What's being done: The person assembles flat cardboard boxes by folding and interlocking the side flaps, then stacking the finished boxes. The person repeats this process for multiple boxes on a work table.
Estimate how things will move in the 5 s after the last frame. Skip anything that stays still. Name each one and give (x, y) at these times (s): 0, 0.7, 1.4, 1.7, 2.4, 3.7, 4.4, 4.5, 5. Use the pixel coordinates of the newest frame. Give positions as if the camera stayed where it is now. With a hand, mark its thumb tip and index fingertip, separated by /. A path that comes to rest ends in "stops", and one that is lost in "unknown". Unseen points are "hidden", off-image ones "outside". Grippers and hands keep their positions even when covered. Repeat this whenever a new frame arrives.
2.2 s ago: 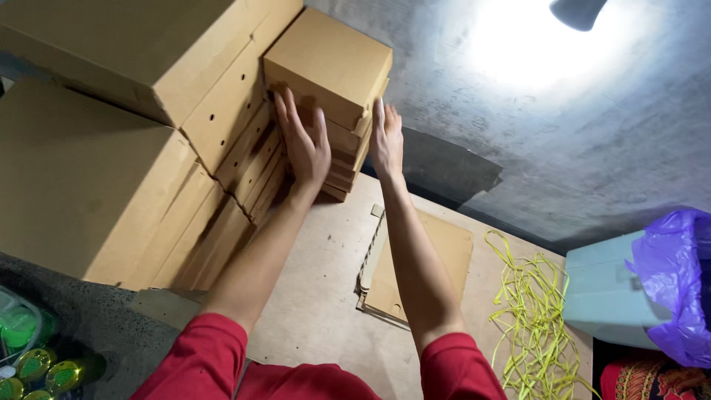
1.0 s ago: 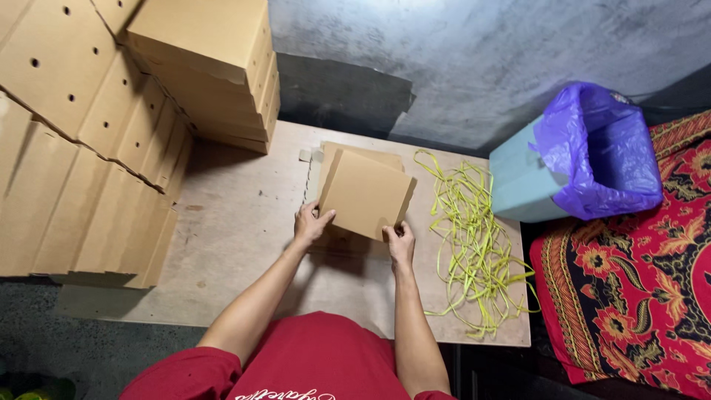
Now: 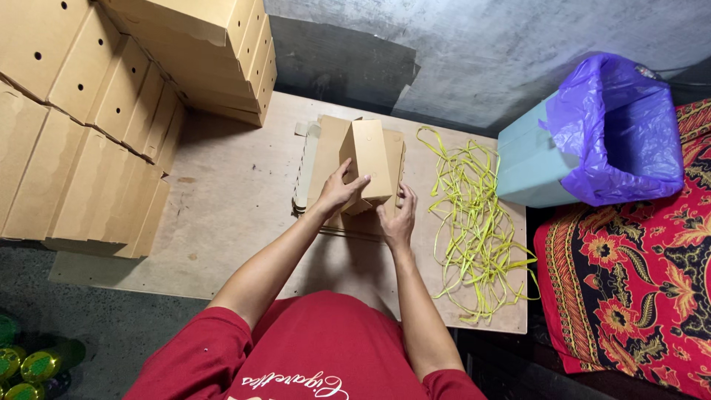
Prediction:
brown cardboard box with hinged lid: (368, 163) (388, 143) (381, 164) (365, 168) (360, 197) (357, 199) (355, 198) stops
left hand: (368, 180)/(347, 161) (362, 208)/(361, 167) (339, 132)/(333, 111) (335, 123)/(325, 102) (347, 152)/(360, 135) (347, 152)/(352, 147) (346, 151)/(348, 148) (344, 145)/(347, 141) (345, 158)/(344, 135)
right hand: (379, 205)/(401, 186) (380, 184)/(409, 173) (425, 173)/(428, 163) (423, 156)/(434, 134) (372, 137)/(371, 124) (366, 140)/(362, 128) (367, 136)/(365, 139) stops

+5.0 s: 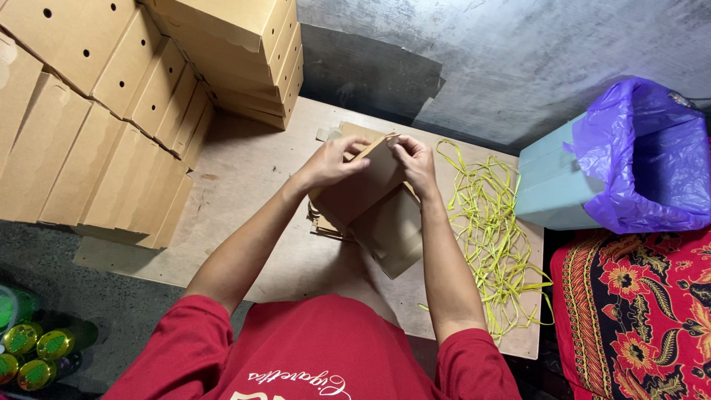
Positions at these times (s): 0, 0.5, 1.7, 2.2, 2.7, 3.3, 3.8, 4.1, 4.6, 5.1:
brown cardboard box with hinged lid: (372, 202) (389, 188) (405, 189) (403, 189) (398, 186) (387, 173) (380, 173) stops
left hand: (367, 165)/(367, 143) (365, 143)/(367, 133) (358, 191)/(354, 189) (359, 187)/(359, 185) (358, 181)/(355, 180) (334, 160)/(342, 159) (357, 190)/(363, 185) (364, 213)/(363, 211) stops
right hand: (393, 146)/(389, 145) (378, 168)/(379, 153) (368, 197)/(371, 193) (367, 195)/(368, 190) (360, 194)/(361, 191) (375, 218)/(387, 199) (378, 222)/(377, 213) (378, 222)/(372, 214) (372, 225)/(372, 215) (369, 217)/(369, 214)

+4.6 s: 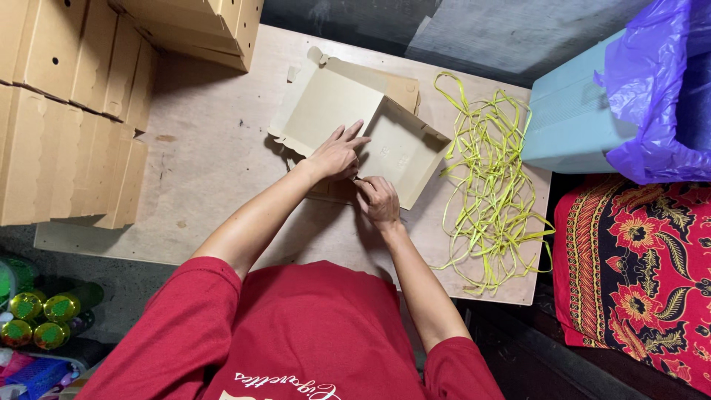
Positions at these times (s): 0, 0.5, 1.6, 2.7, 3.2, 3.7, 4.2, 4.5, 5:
brown cardboard box with hinged lid: (363, 129) (364, 131) (369, 134) (374, 143) (375, 145) (366, 129) (359, 132) (355, 141) (351, 148)
left hand: (351, 173)/(349, 172) (352, 170)/(349, 169) (384, 197)/(387, 193) (393, 223)/(399, 218) (408, 188)/(409, 171) (420, 123)/(432, 111) (431, 130)/(430, 130) (427, 131)/(423, 129) (376, 108)/(382, 104)
right hand: (359, 191)/(357, 181) (355, 183)/(355, 180) (410, 215)/(410, 208) (413, 204)/(413, 199) (439, 175)/(441, 166) (452, 139)/(452, 129) (442, 140)/(440, 132) (437, 142)/(437, 136) (431, 142)/(435, 126)

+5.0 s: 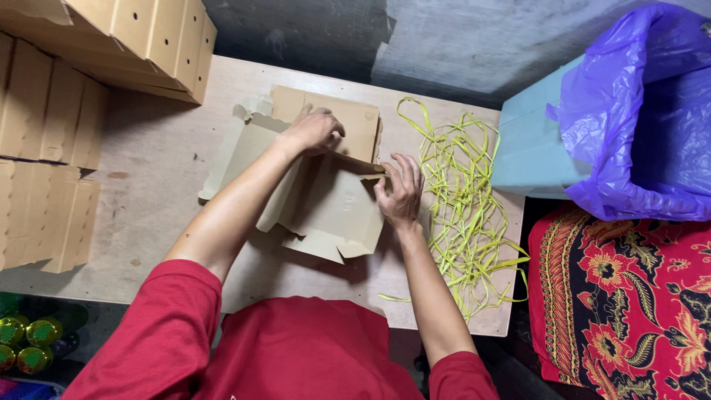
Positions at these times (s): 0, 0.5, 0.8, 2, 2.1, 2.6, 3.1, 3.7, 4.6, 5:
brown cardboard box with hinged lid: (302, 187) (298, 185) (298, 189) (304, 201) (319, 202) (326, 187) (299, 184) (312, 193) (325, 187) (327, 188)
left hand: (331, 140)/(339, 134) (313, 145)/(314, 139) (311, 152)/(312, 147) (301, 190)/(299, 179) (307, 193)/(305, 176) (321, 233)/(325, 196) (246, 155)/(278, 164) (277, 172)/(257, 154) (262, 134)/(263, 118) (216, 122)/(267, 119)
right hand: (384, 180)/(386, 165) (318, 161)/(318, 147) (316, 159)/(315, 151) (401, 195)/(409, 173) (426, 203)/(435, 176) (374, 189)/(395, 151) (297, 207)/(304, 176) (351, 188)/(358, 178) (368, 196)/(374, 180) (366, 195)/(371, 176)

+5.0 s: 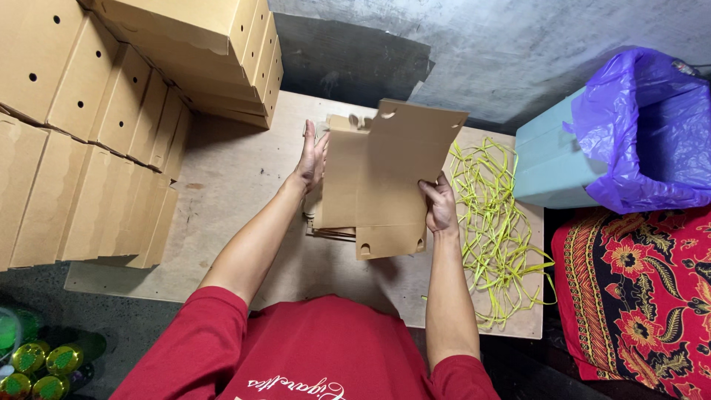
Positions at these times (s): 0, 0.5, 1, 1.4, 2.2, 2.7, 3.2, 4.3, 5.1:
brown cardboard box with hinged lid: (389, 178) (394, 156) (368, 173) (366, 163) (365, 158) (365, 158) (365, 155) (370, 147) (370, 147)
brown cardboard box with hinged lid: (174, 21) (174, 21) (174, 21) (174, 21) (174, 21) (174, 21) (174, 21) outside (370, 172)
left hand: (309, 122)/(333, 130) (332, 156)/(339, 157) (330, 186)/(326, 181) (338, 180)/(339, 153) (347, 186)/(346, 161) (346, 187)/(346, 161) (347, 185)/(346, 160) outside/(122, 14) (336, 188)/(324, 186)
right hand: (422, 183)/(427, 167) (431, 171)/(439, 153) (397, 183)/(412, 169) (380, 179)/(399, 158) (368, 167)/(386, 142) (370, 161)/(390, 141) (366, 186)/(384, 165) (230, 11)/(239, 12) (392, 198)/(404, 191)

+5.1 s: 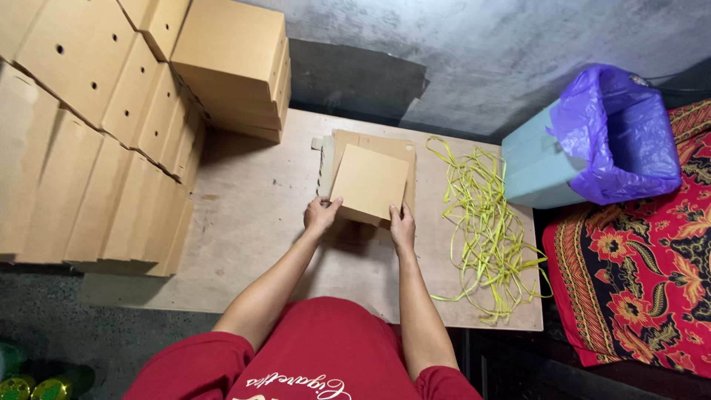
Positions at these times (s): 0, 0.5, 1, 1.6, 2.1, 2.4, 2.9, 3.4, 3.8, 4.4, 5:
brown cardboard box with hinged lid: (370, 183) (375, 178) (400, 188) (402, 183) (391, 180) (391, 179) (386, 178) (383, 179) (377, 178) stops
left hand: (340, 200)/(327, 199) (370, 191)/(371, 194) (347, 213)/(352, 206) (365, 210)/(373, 196) (357, 196)/(358, 195) (349, 200)/(349, 200) (335, 187)/(333, 184) (359, 209)/(360, 202) (358, 222)/(368, 214) (361, 220)/(369, 215) (358, 231)/(364, 227)
right hand: (392, 206)/(403, 200) (374, 216)/(403, 188) (431, 217)/(418, 223) (383, 209)/(387, 196) (375, 206)/(377, 200) (368, 210)/(366, 204) (358, 220)/(358, 208) (388, 215)/(389, 211) (384, 211)/(383, 207) (376, 215)/(374, 211) (380, 210)/(378, 206)

